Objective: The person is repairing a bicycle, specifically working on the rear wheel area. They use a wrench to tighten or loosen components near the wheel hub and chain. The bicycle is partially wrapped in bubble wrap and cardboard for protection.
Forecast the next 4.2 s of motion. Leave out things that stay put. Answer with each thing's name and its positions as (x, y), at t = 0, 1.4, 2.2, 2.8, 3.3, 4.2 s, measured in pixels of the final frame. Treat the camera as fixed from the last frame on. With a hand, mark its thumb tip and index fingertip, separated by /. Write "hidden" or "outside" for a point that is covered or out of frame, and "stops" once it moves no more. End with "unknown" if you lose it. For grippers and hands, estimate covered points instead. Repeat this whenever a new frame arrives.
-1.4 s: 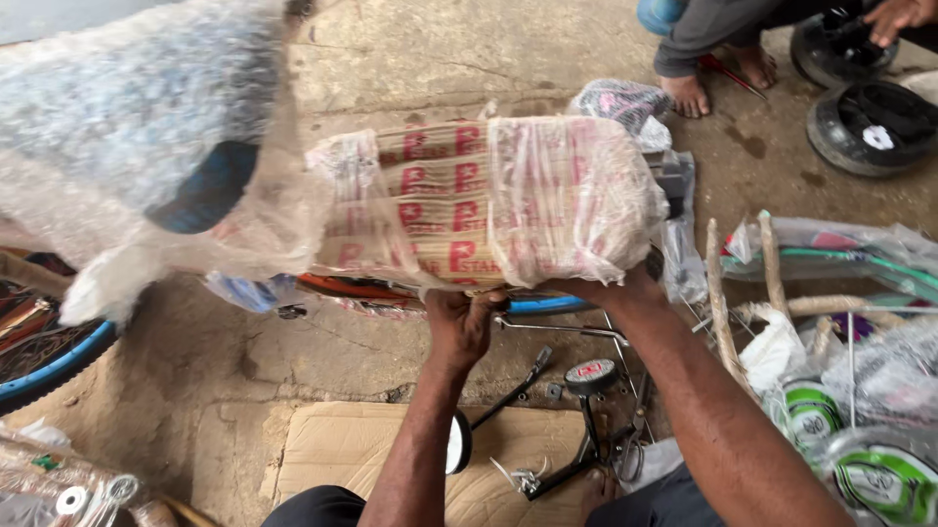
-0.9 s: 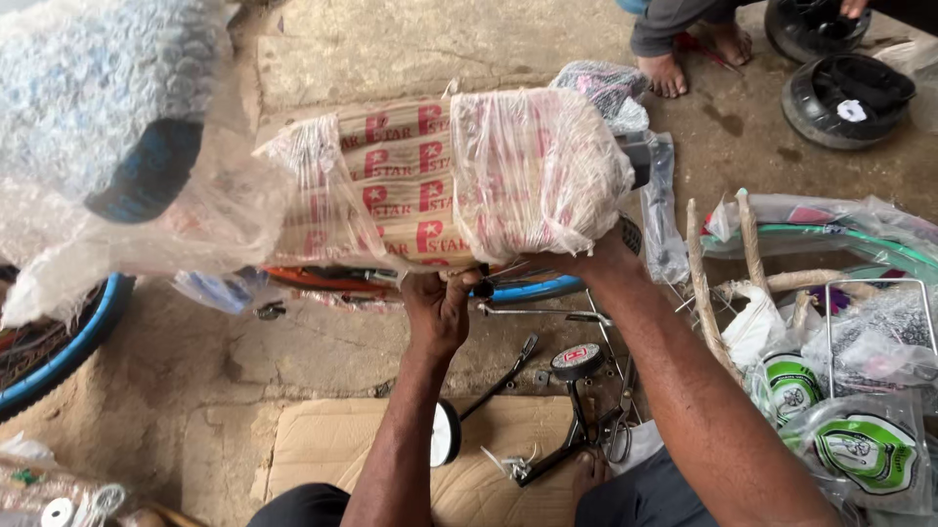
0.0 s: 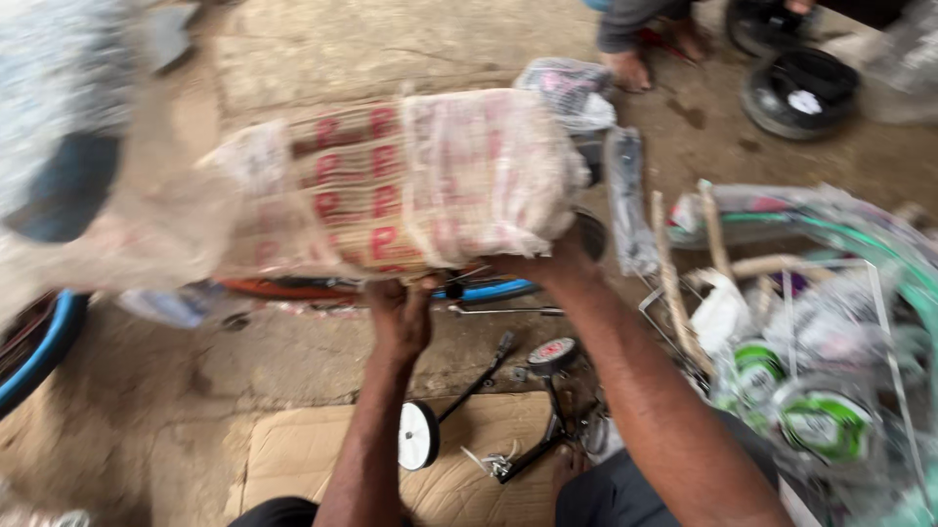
wrapped orange bicycle with blue rims: (330, 212) (337, 210) (336, 192) (341, 228) (338, 256) (338, 233)
left hand: (430, 273)/(432, 278) (432, 277)/(418, 272) (435, 271)/(395, 301) (463, 286)/(432, 311) (453, 308)/(446, 307) (460, 289)/(442, 298)

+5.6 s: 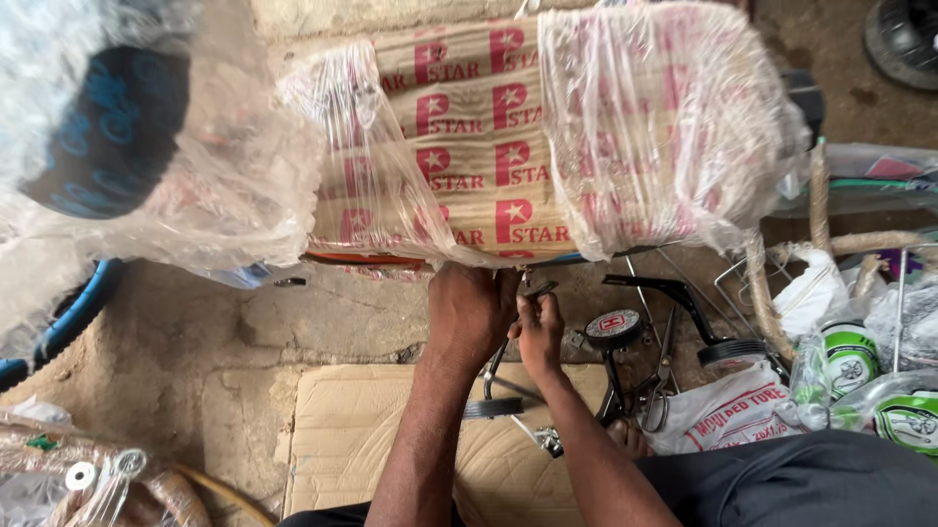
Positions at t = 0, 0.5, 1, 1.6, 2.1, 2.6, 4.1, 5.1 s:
wrapped orange bicycle with blue rims: (418, 168) (420, 171) (411, 168) (388, 136) (343, 112) stops
white training wheel on black bracket: (492, 404) (515, 396) (517, 390) (503, 368) stops
small silver spanner: (513, 386) (513, 386) (513, 386) (513, 386) (534, 353) (729, 310) outside outside
left hand: (517, 262)/(506, 274) (516, 255)/(505, 254) (509, 256)/(498, 246) (486, 233)/(456, 213) (478, 306)/(441, 275) (553, 258)/(542, 242) outside outside
right hand: (519, 290)/(521, 294) (513, 287)/(519, 283) (505, 283)/(507, 282) (515, 275)/(521, 263) (517, 340)/(505, 319) (529, 262)/(523, 263) outside outside

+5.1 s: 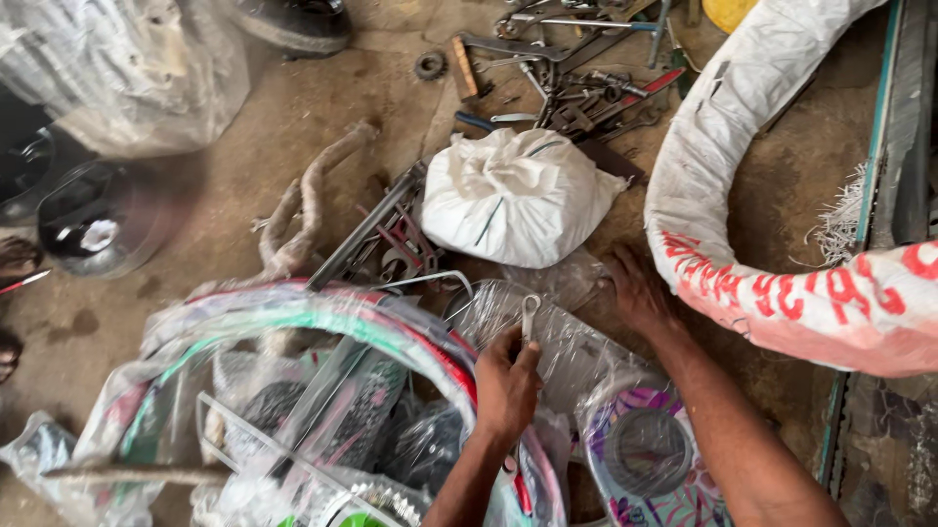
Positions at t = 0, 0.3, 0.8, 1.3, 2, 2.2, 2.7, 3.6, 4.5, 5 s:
small silver spanner: (528, 322) (596, 244) (569, 67) hidden hidden hidden hidden hidden hidden hidden
flat dark wrench: (513, 48) (513, 48) (513, 48) (497, 58) (540, 278) (472, 397) outside outside outside hidden
long steel ring spanner: hidden hidden hidden hidden (458, 290) (454, 448) outside outside outside outside
left hand: (534, 342)/(531, 326) (596, 270)/(588, 260) (570, 98)/(566, 93) (554, 87)/(555, 77) (505, 285)/(481, 275) (449, 371)/(429, 358) outside outside outside outside
right hand: (601, 281)/(605, 255) (607, 284)/(631, 254) (604, 303)/(636, 271) (594, 316)/(633, 272) (632, 260)/(647, 243) (637, 250)/(599, 267) outside outside outside outside

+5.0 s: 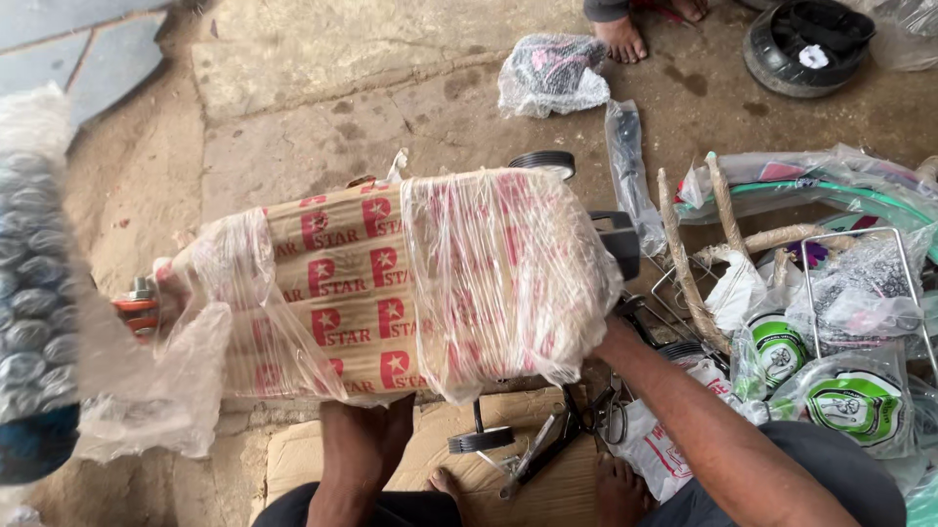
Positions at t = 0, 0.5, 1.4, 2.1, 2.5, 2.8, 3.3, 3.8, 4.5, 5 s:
wrapped orange bicycle with blue rims: (330, 300) (343, 302) (317, 299) (319, 333) (319, 330) (331, 316) (324, 274) (349, 280) (367, 270) (366, 277)
left hand: (417, 389)/(412, 372) (450, 340)/(447, 328) (430, 353)/(426, 340) (427, 420)/(421, 404) (431, 412)/(424, 395) (433, 386)/(424, 370) (435, 355)/(427, 337) (444, 348)/(444, 332) (450, 336)/(457, 325) (452, 342)/(453, 328)
right hand: (537, 308)/(533, 296) (484, 330)/(488, 316) (530, 361)/(535, 343) (570, 355)/(573, 344) (538, 372)/(540, 363) (517, 360)/(521, 354) (516, 364)/(508, 357) (574, 350)/(566, 346) (532, 340)/(533, 334) (520, 325)/(517, 320)

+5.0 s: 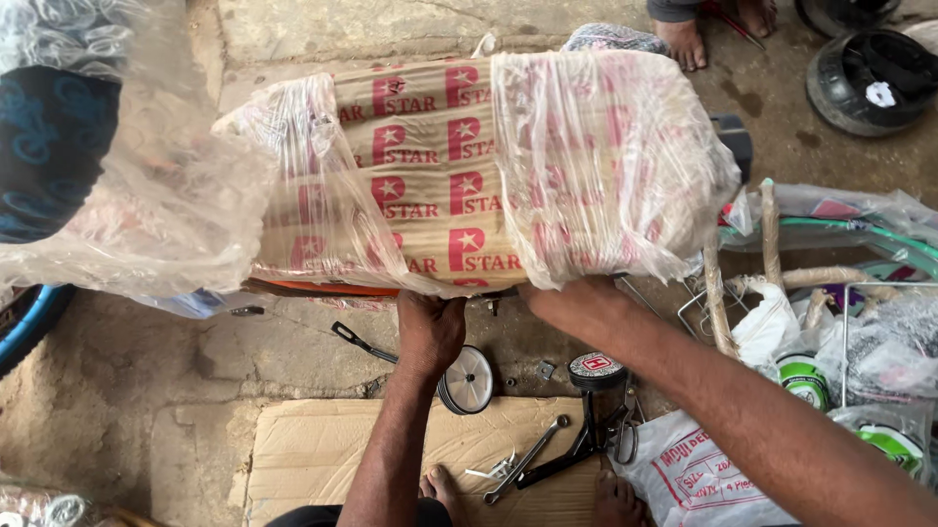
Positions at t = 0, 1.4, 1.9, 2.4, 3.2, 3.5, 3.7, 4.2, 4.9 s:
wrapped orange bicycle with blue rims: (388, 205) (379, 201) (391, 183) (396, 181) (395, 192) (390, 187) (394, 197) (397, 194) (390, 196)
flat dark wrench: hidden (609, 332) (583, 347) stops
long steel ring spanner: (528, 458) (528, 458) (545, 427) (526, 339) (525, 323) (514, 317) (514, 333) (504, 317) (509, 312)
left hand: (468, 286)/(471, 272) (467, 285)/(469, 281) (467, 273)/(467, 250) (468, 281)/(455, 245) (465, 281)/(460, 255) (461, 283)/(457, 258) (465, 285)/(467, 261) stops
right hand: (535, 286)/(533, 281) (579, 356)/(573, 341) (531, 422)/(540, 421) (526, 326)/(530, 317) (527, 326)/(533, 318) (500, 310)/(504, 304) (498, 326)/(507, 322) (501, 311)/(506, 305) (497, 308)/(503, 307)

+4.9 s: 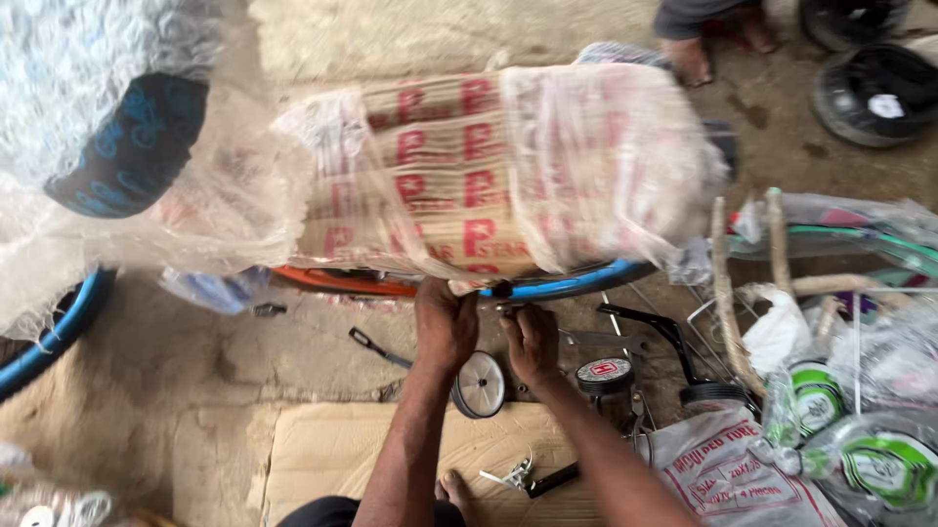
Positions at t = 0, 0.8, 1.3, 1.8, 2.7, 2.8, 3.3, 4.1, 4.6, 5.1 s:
wrapped orange bicycle with blue rims: (403, 205) (395, 197) (392, 195) (391, 183) (385, 188) (394, 202) (366, 214) (380, 221) (393, 233) (372, 243)
long steel ring spanner: (516, 315) (545, 315) hidden hidden hidden hidden hidden hidden hidden hidden
left hand: (475, 285)/(480, 269) (443, 258)/(462, 277) (481, 274)/(480, 270) (480, 263)/(477, 257) (485, 275)/(480, 252) (499, 269)/(491, 273) (495, 267)/(485, 277) (496, 290)/(473, 291) (491, 321)/(479, 299) (473, 312)/(459, 292)
right hand: (506, 317)/(512, 315) (529, 316)/(527, 305) (549, 229)/(557, 194) (523, 229)/(552, 197) (557, 223)/(590, 180) (622, 237)/(655, 191) (689, 293)/(676, 260) (593, 261)/(638, 242) (539, 351)/(544, 334) (508, 358)/(526, 356)

